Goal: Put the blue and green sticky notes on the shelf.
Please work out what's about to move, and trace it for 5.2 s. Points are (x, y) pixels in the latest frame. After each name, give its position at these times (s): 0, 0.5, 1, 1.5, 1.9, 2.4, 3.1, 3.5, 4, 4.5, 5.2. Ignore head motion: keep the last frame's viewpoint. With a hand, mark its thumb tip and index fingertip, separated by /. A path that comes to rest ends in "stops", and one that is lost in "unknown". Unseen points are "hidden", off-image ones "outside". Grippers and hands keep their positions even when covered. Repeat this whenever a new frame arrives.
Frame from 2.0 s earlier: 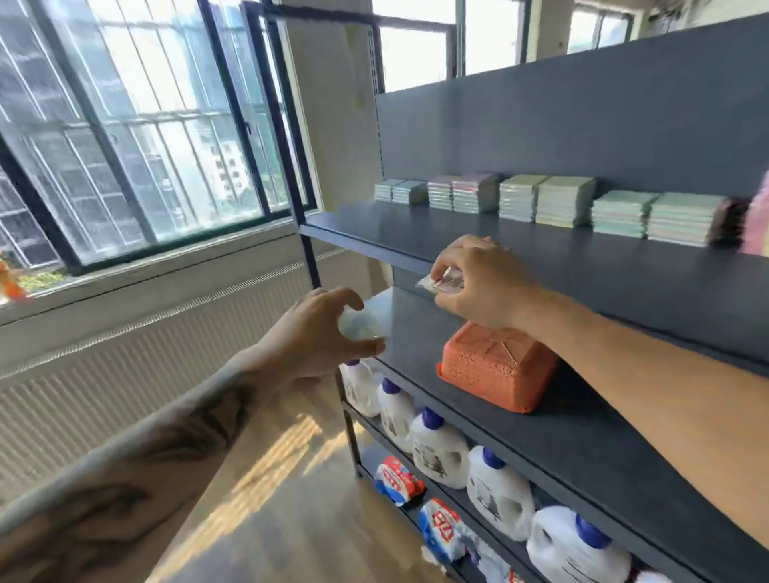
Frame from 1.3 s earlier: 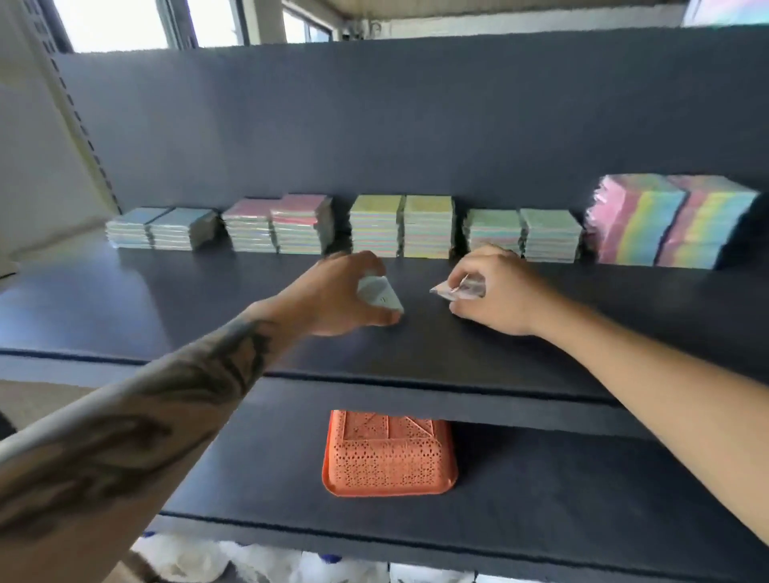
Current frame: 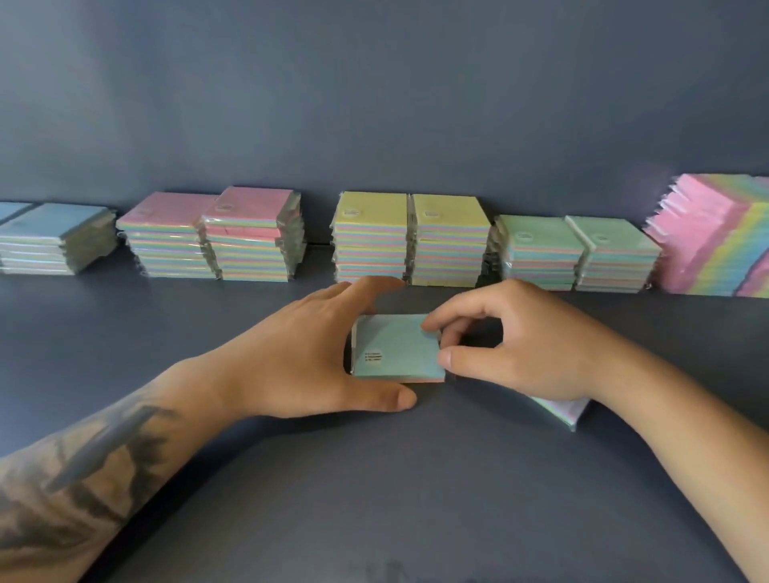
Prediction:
blue sticky note pack: (398, 347) (374, 355) (156, 379) outside outside (3, 217) (6, 213) (3, 205) stops
green sticky note pack: (562, 408) (562, 408) (562, 408) (562, 408) (562, 408) (562, 408) (562, 408) (562, 408) (562, 408) (560, 371) (562, 307)
left hand: (411, 400)/(409, 282) (375, 396)/(372, 301) (101, 432)/(157, 337) outside outside outside outside outside (229, 368)/(249, 329) (617, 449)/(536, 342) (544, 285)/(531, 299)
right hand: (441, 356)/(421, 333) (391, 405)/(382, 343) (136, 366)/(164, 314) outside/(14, 301) outside/(24, 303) outside/(19, 302) outside/(14, 301) outside/(12, 305) (354, 404)/(349, 359) (565, 352)/(545, 323) (565, 327)/(566, 312)

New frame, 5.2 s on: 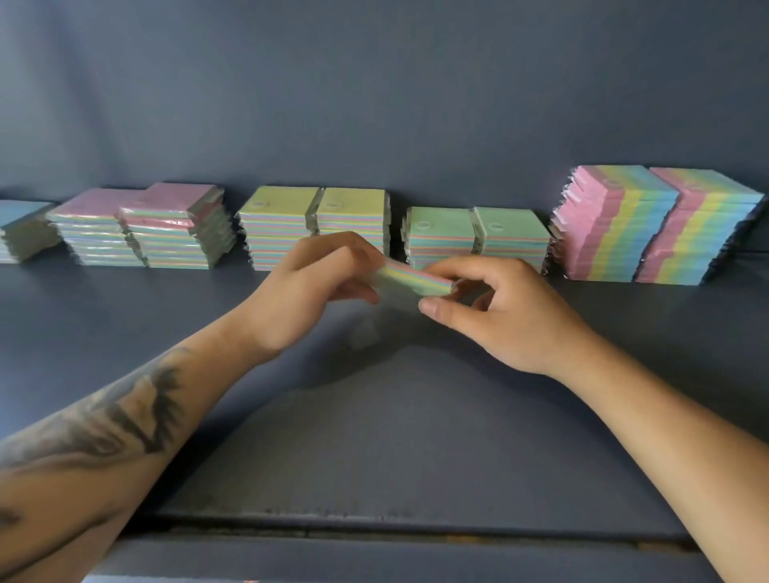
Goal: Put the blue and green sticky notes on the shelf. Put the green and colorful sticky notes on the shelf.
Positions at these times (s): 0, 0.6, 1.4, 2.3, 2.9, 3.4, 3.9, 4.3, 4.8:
green sticky note pack: (411, 284) (396, 273) (418, 272) (433, 209) (437, 215) (443, 213) stops
left hand: (376, 261)/(390, 278) (375, 307)/(374, 263) (388, 265)/(381, 285) (411, 340)/(403, 299) (410, 341)/(404, 299) (488, 427)/(453, 351) unknown
right hand: (425, 304)/(419, 289) (432, 286)/(436, 256) (403, 348)/(418, 255) (417, 244)/(435, 202) (424, 246)/(435, 208) (553, 371)/(556, 313) unknown

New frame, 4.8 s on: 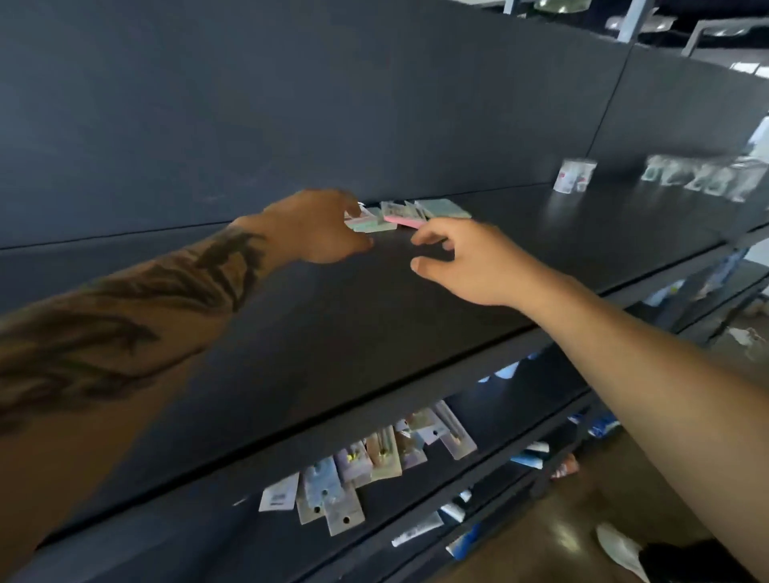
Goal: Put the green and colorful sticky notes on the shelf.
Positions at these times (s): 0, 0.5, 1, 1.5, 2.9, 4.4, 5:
green sticky note pack: (361, 215) (358, 215) (359, 222) (235, 341) hidden hidden hidden
rainbow striped sticky note pack: (402, 214) (402, 212) (402, 210) (316, 264) hidden hidden hidden
left hand: (371, 238)/(357, 212) (367, 225)/(352, 210) (377, 238)/(354, 210) (271, 361)/(215, 301) unknown
right hand: (410, 262)/(411, 243) (399, 230)/(401, 212) (400, 224)/(400, 207) (317, 292)/(297, 260) unknown

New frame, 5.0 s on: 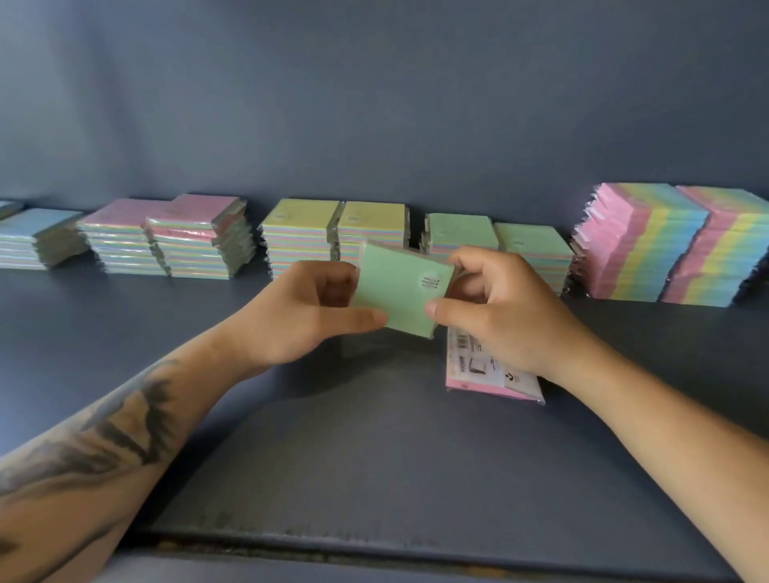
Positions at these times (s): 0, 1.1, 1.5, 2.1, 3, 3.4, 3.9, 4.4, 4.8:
green sticky note pack: (400, 288) (404, 275) (414, 297) (536, 230) stops
rainbow striped sticky note pack: (490, 365) (490, 365) (490, 365) (490, 365) (490, 365) (500, 367) (507, 338) (501, 336) (500, 333)
left hand: (383, 325)/(387, 301) (376, 269)/(385, 289) (392, 274)/(391, 300) (433, 357)/(419, 316) (439, 362)/(420, 323) (502, 411)/(500, 336) (502, 314)/(469, 344) (472, 328)/(461, 310) (469, 324)/(453, 330)
right hand: (432, 310)/(427, 295) (429, 309)/(444, 245) (408, 355)/(403, 259) (531, 250)/(527, 212) (534, 231)/(516, 203) (520, 335)/(501, 335) (513, 357)/(503, 337) (525, 317)/(504, 304) (503, 356)/(511, 267)

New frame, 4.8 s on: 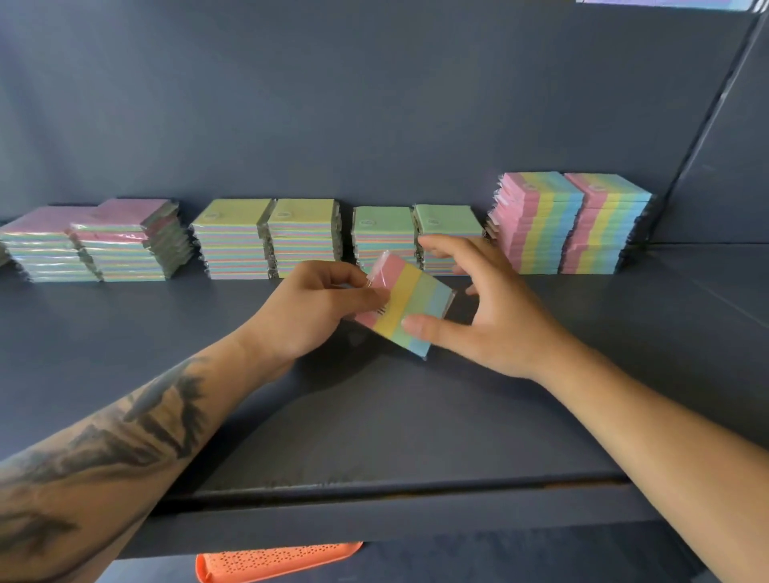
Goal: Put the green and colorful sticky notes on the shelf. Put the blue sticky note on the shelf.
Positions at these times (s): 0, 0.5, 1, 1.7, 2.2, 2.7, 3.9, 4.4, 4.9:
rainbow striped sticky note pack: (404, 303) (416, 313) (626, 238) (640, 172) (616, 176) (611, 176) stops
left hand: (385, 300)/(374, 308) (406, 313)/(397, 325) (533, 375)/(494, 329) (573, 359)/(524, 317) (576, 358)/(525, 316) (577, 359)/(524, 316) (687, 393)/(604, 342) outside outside
right hand: (410, 323)/(418, 248) (414, 353)/(404, 293) (603, 281)/(576, 233) (627, 197)/(613, 174) (618, 197)/(600, 178) (624, 208)/(597, 174) (677, 250)/(667, 180) outside outside

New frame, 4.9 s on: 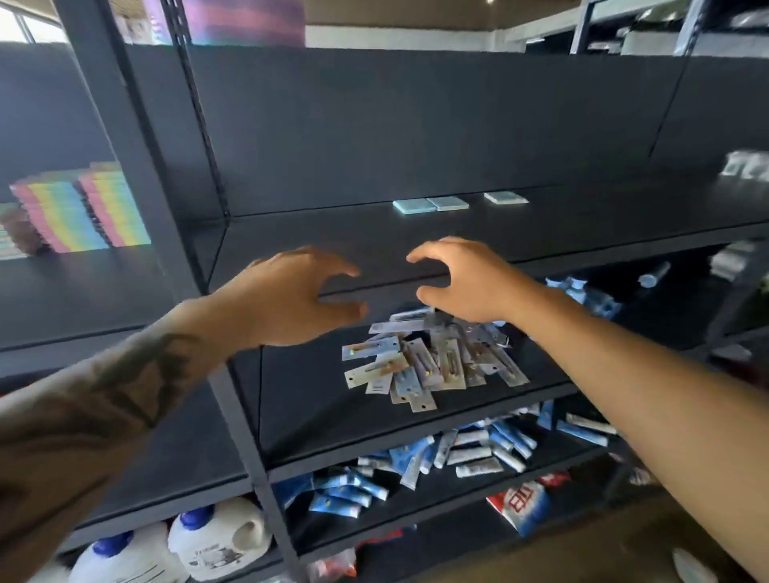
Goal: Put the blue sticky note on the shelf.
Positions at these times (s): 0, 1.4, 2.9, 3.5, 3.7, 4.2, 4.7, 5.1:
blue sticky note pack: (413, 206) (407, 237) outside outside outside outside outside outside
blue sticky note pack: (448, 203) (449, 214) outside outside outside outside stops
left hand: (367, 303)/(362, 265) (439, 238)/(411, 228) unknown
right hand: (421, 289)/(408, 259) (439, 229)/(437, 213) outside outside outside outside outside outside

